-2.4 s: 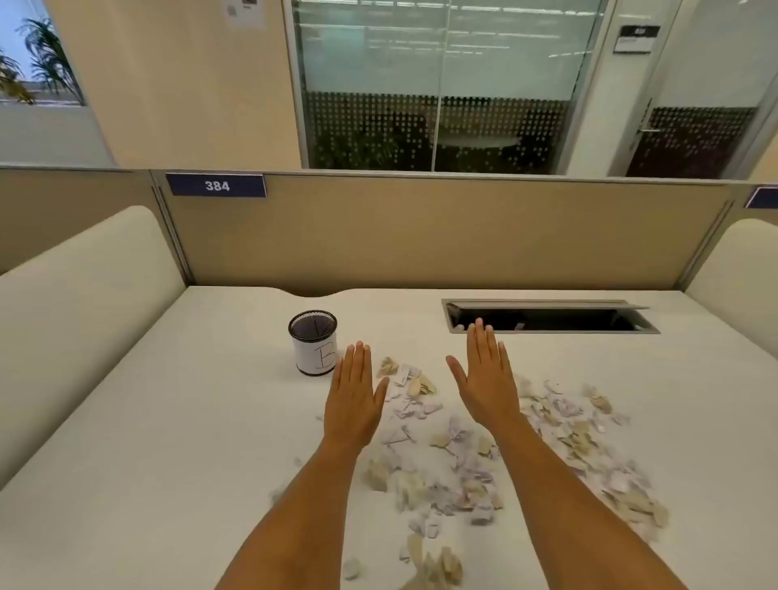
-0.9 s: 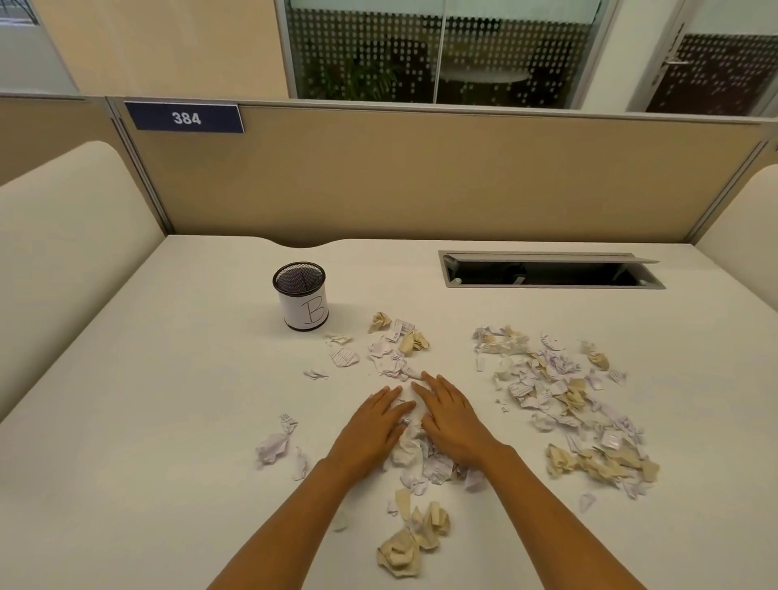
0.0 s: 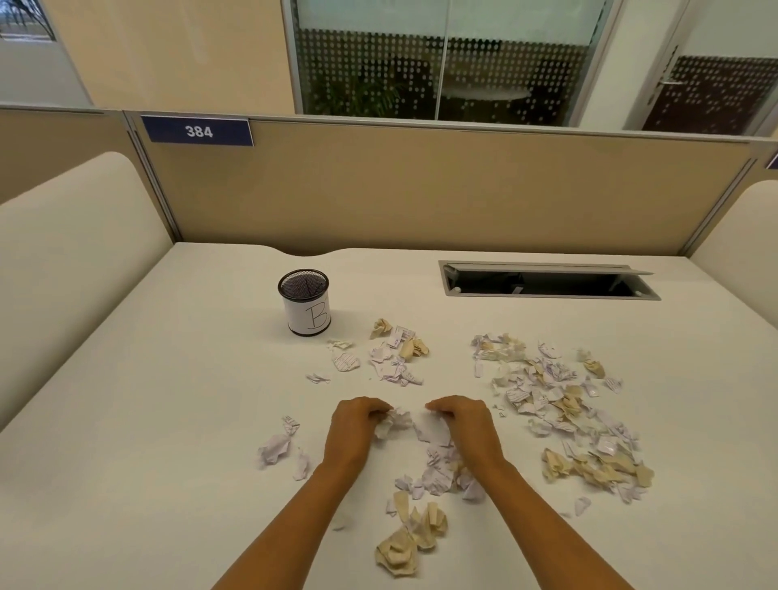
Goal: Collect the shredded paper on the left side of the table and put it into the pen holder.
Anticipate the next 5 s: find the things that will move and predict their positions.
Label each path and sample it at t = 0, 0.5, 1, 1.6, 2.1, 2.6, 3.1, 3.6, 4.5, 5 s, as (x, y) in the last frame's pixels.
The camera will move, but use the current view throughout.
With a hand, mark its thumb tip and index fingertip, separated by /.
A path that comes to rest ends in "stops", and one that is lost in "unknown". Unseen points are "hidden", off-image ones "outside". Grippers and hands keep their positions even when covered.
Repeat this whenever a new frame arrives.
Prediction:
bunch of paper scraps: (393, 422) (337, 316) (309, 264) (318, 283) hidden hidden hidden hidden hidden hidden
bunch of white paper scraps: (432, 426) (442, 369) (432, 358) (417, 329) (330, 253) (299, 268) hidden hidden hidden hidden
bunch of paper scraps: (383, 330) (383, 330) (383, 330) (383, 330) (383, 330) (383, 330) (383, 330) (371, 345) (373, 342) (334, 289)
bunch of paper scraps: (405, 353) (405, 353) (405, 353) (405, 353) (405, 353) (405, 353) (405, 353) (385, 356) (393, 348) (403, 316)
left hand: (376, 411)/(387, 404) (331, 317)/(326, 309) (304, 265)/(299, 261) (314, 284)/(307, 281) (325, 287)/(299, 262) (323, 299)/(295, 269) (351, 322)/(346, 303) (372, 360)/(355, 334) (363, 353)/(372, 359) (334, 287)/(333, 282)
right hand: (444, 411)/(431, 402) (434, 365)/(433, 356) (428, 360)/(427, 349) (414, 332)/(412, 322) (324, 256)/(321, 251) (302, 271)/(299, 265) (385, 315)/(387, 301) (376, 367)/(381, 339) (401, 352)/(395, 347) (401, 322)/(408, 316)

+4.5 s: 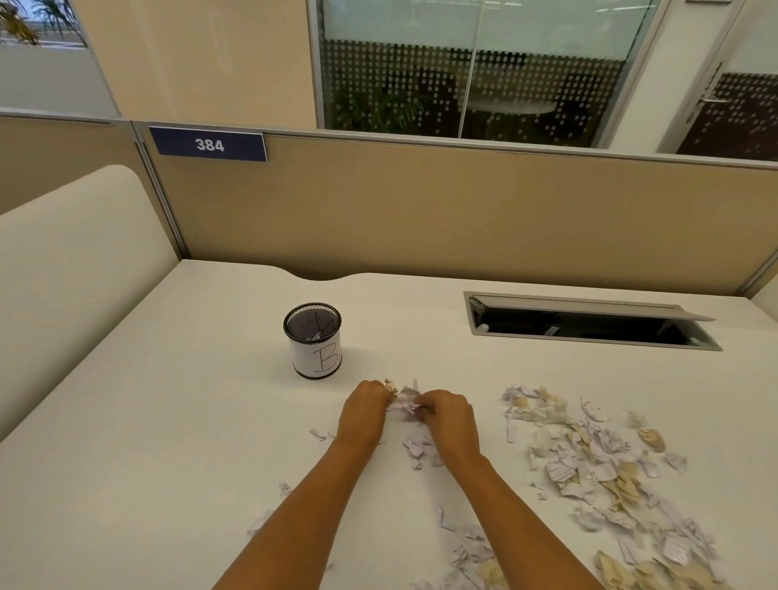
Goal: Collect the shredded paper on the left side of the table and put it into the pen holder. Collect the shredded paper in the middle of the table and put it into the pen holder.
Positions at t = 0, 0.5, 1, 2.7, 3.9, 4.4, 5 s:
bunch of paper scraps: (389, 389) (347, 328) hidden hidden hidden hidden hidden
bunch of paper scraps: (412, 403) (425, 364) (390, 325) hidden hidden hidden hidden
bunch of white paper scraps: (356, 414) (356, 414) (356, 414) (356, 414) (383, 478) (385, 494) (353, 446)
bunch of white paper scraps: (421, 450) (421, 450) (421, 450) hidden (442, 501) (453, 512) (452, 516)
left hand: (377, 404)/(387, 413) (347, 329)/(347, 322) (321, 327)/(315, 320) (322, 341)/(297, 299) (376, 466)/(378, 435) (363, 480)/(379, 482) (352, 444)/(349, 429)
right hand: (421, 405)/(414, 398) (423, 373)/(430, 364) (392, 338)/(396, 328) (304, 322)/(312, 328) (423, 475)/(406, 446) (456, 491)/(446, 493) (444, 447)/(430, 420)

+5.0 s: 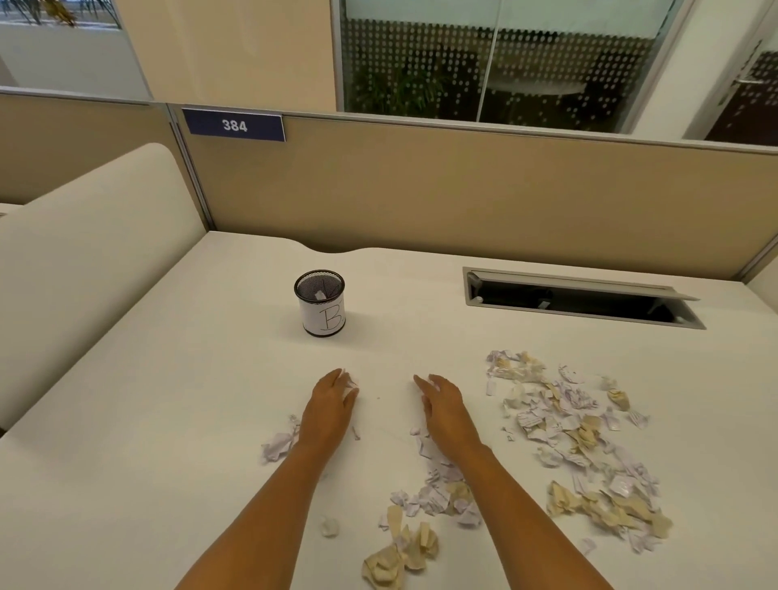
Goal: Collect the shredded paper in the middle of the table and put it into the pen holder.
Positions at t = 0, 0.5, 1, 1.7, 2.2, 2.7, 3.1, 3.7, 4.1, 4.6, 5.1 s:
bunch of white paper scraps: (349, 383) (365, 393) (365, 394) (322, 283) (329, 292) hidden hidden hidden hidden hidden hidden
bunch of white paper scraps: (429, 445) (422, 452) (422, 449) (412, 320) (353, 270) hidden hidden hidden hidden hidden hidden
bunch of white paper scraps: (280, 446) (280, 446) (280, 446) (280, 446) (280, 446) (280, 446) (280, 446) (292, 435) (300, 427) (422, 450) (429, 448)
bunch of beige paper scraps: (399, 552) (399, 552) (399, 552) hidden hidden hidden hidden (441, 542) (441, 506) (440, 469) (441, 456)
left hand: (350, 387)/(348, 376) (361, 408)/(363, 399) (353, 397)/(363, 400) (317, 282)/(317, 283) (332, 279)/(321, 266) (333, 303)/(307, 269) (327, 306)/(302, 281) (315, 402)/(309, 389) (330, 438)/(307, 416) (438, 481)/(438, 436) (426, 452)/(433, 458)
right hand: (428, 394)/(419, 372) (425, 455)/(408, 417) (422, 442)/(415, 433) (413, 318)/(412, 307) (353, 268)/(350, 261) (313, 284)/(312, 282) (346, 274)/(344, 273) outside/(322, 573) (410, 458)/(398, 430) (451, 468)/(451, 430) (453, 450)/(446, 455)

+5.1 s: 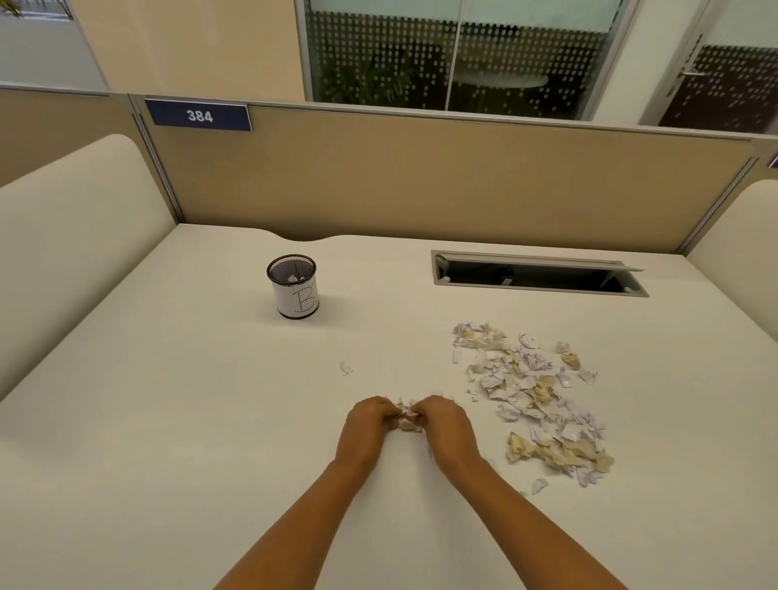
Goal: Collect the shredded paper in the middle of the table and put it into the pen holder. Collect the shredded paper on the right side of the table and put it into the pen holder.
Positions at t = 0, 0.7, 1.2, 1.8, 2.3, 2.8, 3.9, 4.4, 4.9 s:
bunch of white paper scraps: (400, 412) (341, 357) (293, 268) (304, 268) hidden hidden hidden hidden hidden
bunch of beige paper scraps: (412, 421) (404, 342) (369, 266) (334, 251) (294, 270) hidden hidden hidden hidden
bunch of paper scraps: hidden (402, 410) (402, 410) (402, 410) (402, 410) (402, 410) (402, 410) (402, 410) (451, 432)
left hand: (396, 415)/(404, 421) (350, 340)/(345, 332) (298, 251)/(294, 247) (305, 261)/(300, 257) (311, 290)/(282, 248) (301, 290)/(285, 254) (313, 292)/(299, 263) (391, 387)/(388, 361) (451, 445)/(445, 401)
right hand: (421, 412)/(416, 418) (406, 353)/(407, 346) (370, 276)/(369, 270) (335, 256)/(338, 253) (294, 264)/(296, 261) (284, 269)/(280, 275) (369, 281)/(362, 277) (450, 364)/(449, 351) (601, 423)/(607, 420)

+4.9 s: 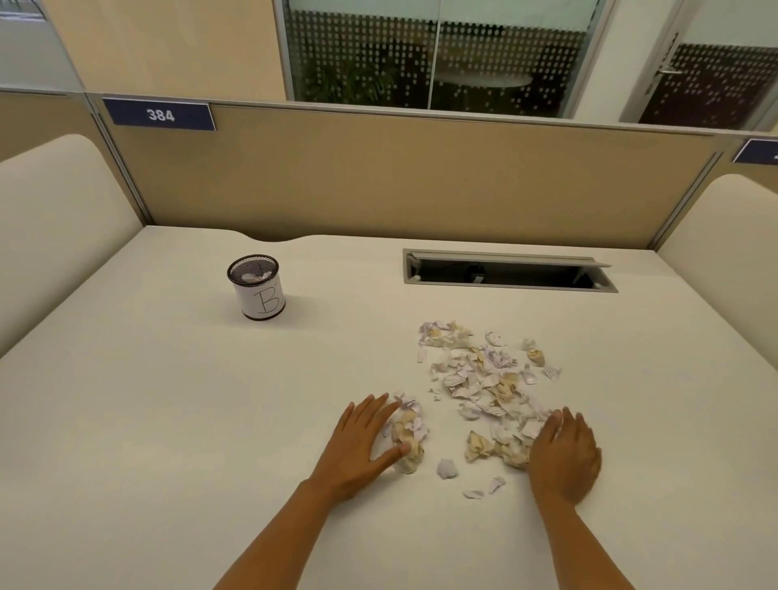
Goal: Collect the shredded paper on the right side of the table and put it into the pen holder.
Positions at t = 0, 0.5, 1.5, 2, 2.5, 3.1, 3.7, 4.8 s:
bunch of paper scraps: (407, 432) (406, 426) (364, 383) (376, 389) (366, 370) (267, 261) (268, 273) (255, 274)
bunch of paper scraps: (504, 444) (439, 424) (394, 390) (389, 392) (396, 371) (369, 314) (367, 322) (283, 247)
left hand: (405, 445)/(403, 400) (417, 437)/(417, 401) (360, 388)/(368, 354) (381, 397)/(389, 394) (352, 366)/(358, 366) (270, 256)/(268, 258) (263, 270)/(251, 267) (272, 288)/(246, 249)
right hand: (558, 419)/(567, 416) (463, 381)/(469, 366) (402, 399)/(400, 364) (398, 388)/(394, 387) (404, 369)/(394, 360) (372, 317)/(369, 305) (369, 326)/(364, 316) (283, 244)/(284, 238)

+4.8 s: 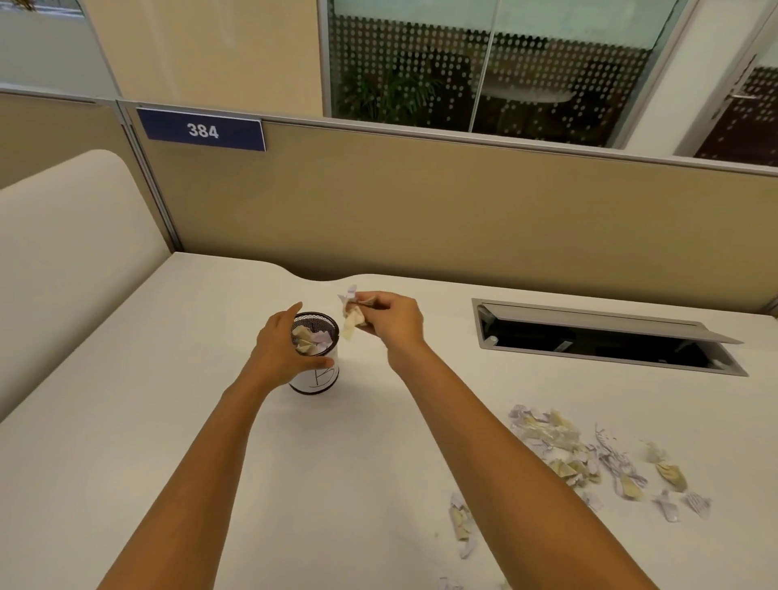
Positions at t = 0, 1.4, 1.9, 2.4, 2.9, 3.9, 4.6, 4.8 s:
bunch of paper scraps: (353, 313) hidden (314, 340) hidden hidden hidden hidden hidden
bunch of paper scraps: (535, 428) (535, 428) (535, 428) (535, 428) (535, 445) (485, 418) (330, 303) (321, 327)
bunch of paper scraps: (571, 462) (571, 462) (571, 462) (566, 454) (560, 445) (553, 417) (506, 398) (491, 393)
left hand: (332, 362)/(299, 305) (305, 340)/(289, 304) (336, 356)/(295, 303) (455, 421)/(446, 385) (525, 476)/(532, 438) (474, 413)/(466, 407) (320, 297)/(315, 291) (303, 318)/(301, 313)
right hand: (354, 311)/(354, 300) (282, 340)/(296, 339) (343, 320)/(338, 313) (524, 410)/(514, 386) (557, 472)/(546, 424) (554, 416)/(555, 405) (504, 398)/(503, 386) (489, 392)/(490, 380)

